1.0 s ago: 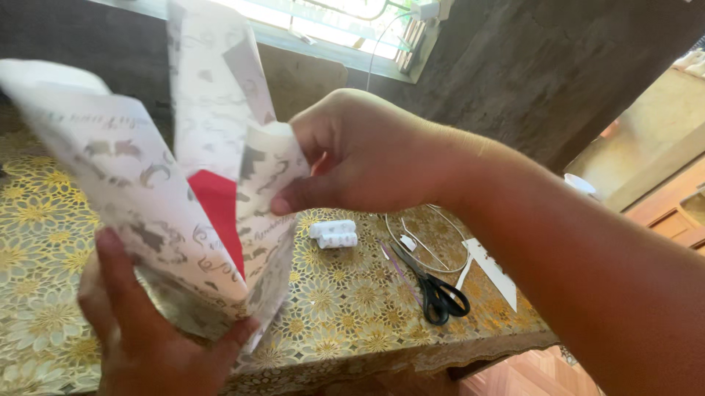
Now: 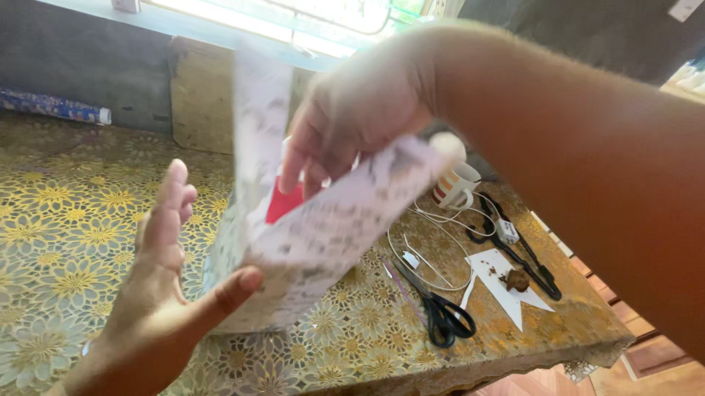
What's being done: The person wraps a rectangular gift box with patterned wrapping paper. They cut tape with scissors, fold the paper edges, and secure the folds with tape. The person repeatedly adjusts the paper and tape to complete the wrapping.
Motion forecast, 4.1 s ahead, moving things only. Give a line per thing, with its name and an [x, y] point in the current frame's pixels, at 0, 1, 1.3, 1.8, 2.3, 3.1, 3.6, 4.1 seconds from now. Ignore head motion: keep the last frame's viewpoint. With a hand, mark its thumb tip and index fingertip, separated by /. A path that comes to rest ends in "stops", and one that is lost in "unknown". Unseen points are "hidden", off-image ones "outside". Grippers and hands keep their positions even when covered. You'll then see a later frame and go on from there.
red gift box in white patterned wrapping paper: [286, 236] [264, 234] [270, 230] [265, 228] [257, 221] [261, 196] [277, 212] [282, 247]
left hand: [258, 277]/[166, 162] [210, 146]/[195, 113] [229, 160]/[227, 159] [214, 142]/[211, 168] [213, 127]/[215, 152] [284, 272]/[160, 176] [270, 294]/[141, 173] [253, 317]/[158, 222]
right hand: [327, 187]/[286, 193] [314, 213]/[268, 217] [307, 215]/[272, 218] [300, 213]/[276, 216] [295, 206]/[280, 212] [312, 122]/[307, 132] [346, 261]/[335, 180] [297, 307]/[340, 216]

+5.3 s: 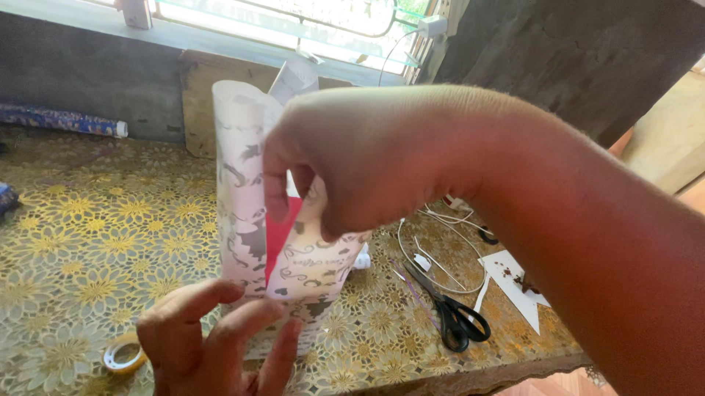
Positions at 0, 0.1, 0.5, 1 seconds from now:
left hand: [293, 318]/[262, 295] [291, 311]/[254, 272] [290, 266]/[246, 240] [287, 283]/[249, 238]
right hand: [338, 228]/[295, 209] [320, 225]/[266, 193] [316, 235]/[236, 174] [361, 209]/[345, 186]

